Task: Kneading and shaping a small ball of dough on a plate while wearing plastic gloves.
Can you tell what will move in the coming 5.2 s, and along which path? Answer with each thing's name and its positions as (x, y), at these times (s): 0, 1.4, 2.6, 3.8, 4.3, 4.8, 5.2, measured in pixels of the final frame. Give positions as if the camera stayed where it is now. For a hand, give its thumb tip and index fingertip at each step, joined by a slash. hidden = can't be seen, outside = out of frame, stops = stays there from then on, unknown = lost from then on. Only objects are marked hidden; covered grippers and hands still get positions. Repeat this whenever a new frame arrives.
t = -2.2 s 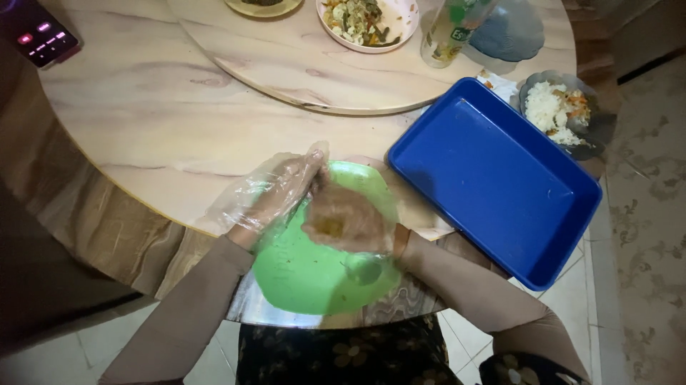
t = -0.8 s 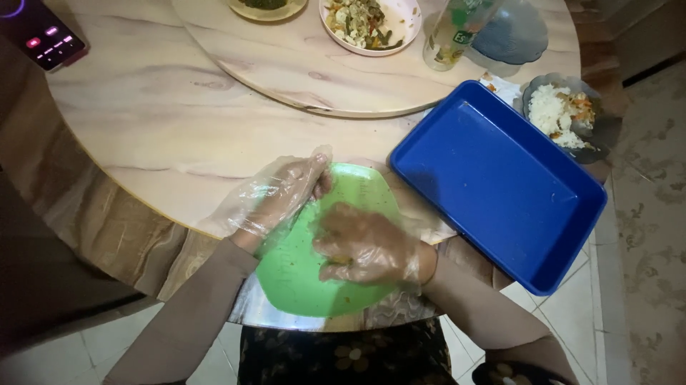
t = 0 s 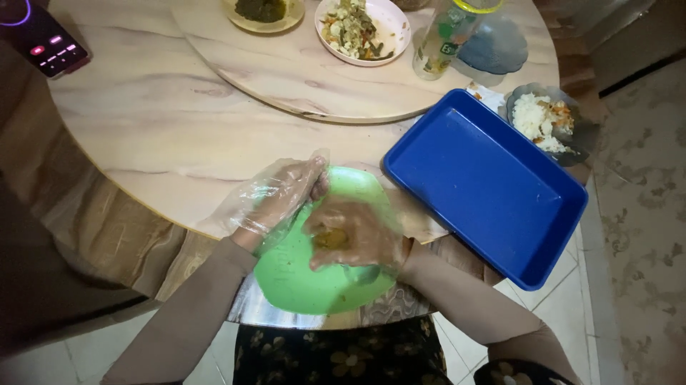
yellow-brown dough ball: (331, 238) (322, 244) (317, 247) (323, 240) (352, 251) (348, 247) (350, 245)
left hand: (329, 158)/(333, 176) (333, 158)/(333, 180) (330, 157)/(329, 191) (328, 162)/(336, 187) (377, 276)/(383, 203) (353, 247)/(358, 220) (359, 245)/(353, 242)
right hand: (306, 258)/(306, 235) (306, 272)/(312, 241) (300, 258)/(308, 249) (316, 252)/(319, 237) (340, 176)/(332, 181) (350, 168)/(342, 163) (342, 170)/(334, 166)

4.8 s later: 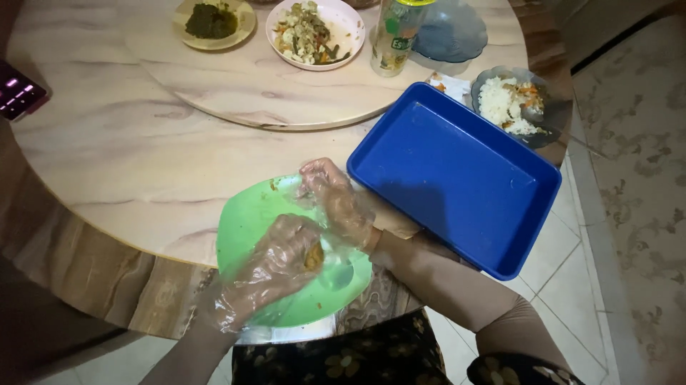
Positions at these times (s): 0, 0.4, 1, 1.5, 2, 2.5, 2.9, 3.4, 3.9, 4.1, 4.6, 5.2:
yellow-brown dough ball: (312, 256) (315, 253) (305, 263) (312, 243) (311, 256) (307, 242) (320, 242) (311, 250) (315, 244) (317, 238) (318, 255) (303, 259)
left hand: (316, 255)/(320, 227) (324, 252)/(319, 250) (324, 291)/(337, 250) (322, 256)/(318, 242) (323, 259)/(328, 221) (326, 246)/(296, 225) (305, 222)/(314, 225) (321, 279)/(334, 221) (326, 264)/(338, 237) (331, 250)/(335, 232) (330, 274)/(344, 254) (332, 262)/(335, 253)
right hand: (302, 177)/(296, 172) (293, 180)/(288, 176) (293, 181)/(289, 177) (293, 183)/(291, 177) (293, 176)/(289, 173) (295, 181)/(289, 177) (297, 179)/(292, 174) (300, 184)/(293, 178) (296, 183)/(291, 179) (292, 185)/(287, 182) (293, 180)/(289, 178) (288, 193)/(285, 181)

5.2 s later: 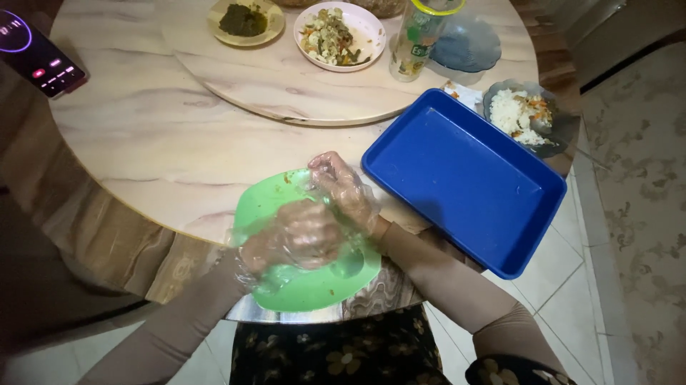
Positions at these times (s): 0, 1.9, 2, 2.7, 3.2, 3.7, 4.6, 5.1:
yellow-brown dough ball: (318, 240) (317, 233) (317, 232) (300, 205) (298, 227) (305, 206) (289, 226) (292, 216)
green plastic plate: (308, 241) (304, 226) stops
left hand: (345, 244)/(348, 237) (275, 242)/(309, 210) (318, 237)/(333, 210) (309, 219)/(309, 187) (261, 152)/(283, 164) (252, 148)/(280, 166) stops
right hand: (308, 178)/(305, 167) (348, 223)/(336, 180) (315, 171)/(312, 163) (296, 193)/(298, 164) (269, 254)/(272, 222) (285, 224)/(286, 208) (280, 234)/(271, 217) (288, 229)/(297, 222)

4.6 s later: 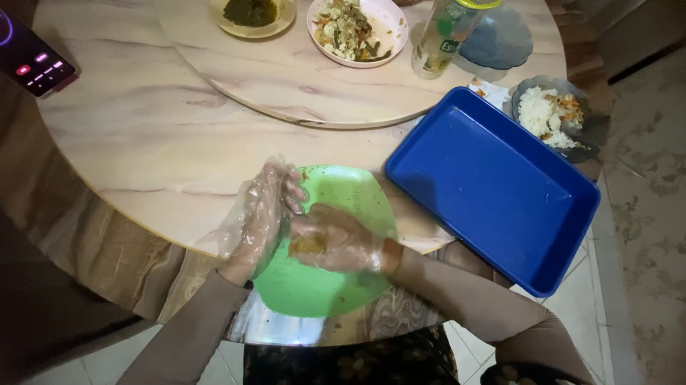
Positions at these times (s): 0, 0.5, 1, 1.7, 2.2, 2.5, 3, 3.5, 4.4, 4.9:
yellow-brown dough ball: (308, 245) (316, 242) (314, 257) (317, 236) (325, 259) (315, 249) (331, 254) (321, 268) (348, 264) (320, 252)
green plastic plate: (323, 242) (325, 245) (323, 241) (322, 248) (329, 252) (336, 250) (335, 250) (332, 250) stops
left hand: (265, 159)/(297, 175) (270, 168)/(299, 181) (273, 163)/(301, 179) (279, 174)/(300, 195) (297, 174)/(309, 196) (299, 178)/(317, 195) (282, 166)/(307, 181) (283, 169)/(304, 185) (284, 175)/(304, 188) (290, 164)/(309, 184)
right hand: (298, 253)/(288, 236) (312, 257)/(322, 249) (292, 270)/(300, 252) (316, 255)/(315, 227) (302, 288)/(290, 244) (302, 263)/(292, 232) (314, 278)/(321, 246) (307, 264)/(296, 252) (335, 289)/(305, 240) (295, 263)/(316, 257)

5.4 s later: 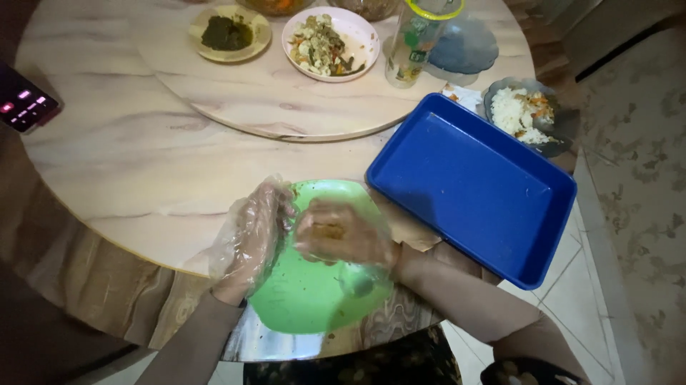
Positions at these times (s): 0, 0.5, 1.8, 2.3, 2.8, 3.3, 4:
yellow-brown dough ball: (327, 232) (317, 245) (303, 257) (299, 265) (302, 251) (293, 263) (306, 263)
left hand: (277, 178)/(295, 196) (269, 180)/(291, 194) (271, 186)/(293, 206) (270, 182)/(288, 202) (265, 176)/(286, 202) (246, 175)/(280, 192) (263, 180)/(285, 190)
right hand: (296, 249)/(301, 247) (298, 256)/(298, 252) (301, 280)/(309, 261) (286, 276)/(280, 248) (301, 288)/(301, 245) (285, 277)/(279, 253) (292, 281)/(306, 260)

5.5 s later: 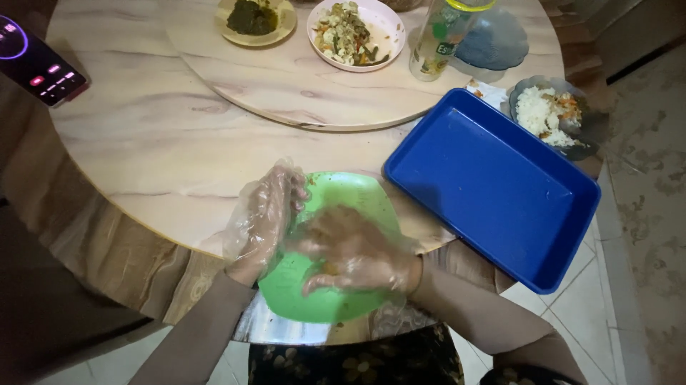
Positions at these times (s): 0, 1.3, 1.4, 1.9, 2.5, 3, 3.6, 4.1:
yellow-brown dough ball: (331, 265) (328, 262) (330, 263) (310, 250) (345, 243) (337, 246) (341, 254) (339, 232)
left hand: (282, 165)/(304, 185) (282, 170)/(301, 185) (284, 164)/(309, 183) (289, 171)/(307, 183) (357, 290)/(357, 247) (356, 264)/(367, 237) (366, 273)/(374, 234) (367, 243)/(332, 230)
right hand: (301, 296)/(304, 255) (328, 300)/(313, 260) (326, 295)/(309, 251) (323, 248)/(304, 230) (341, 187)/(331, 191) (337, 186)/(328, 190) (327, 192)/(322, 190) (332, 189)/(328, 188)

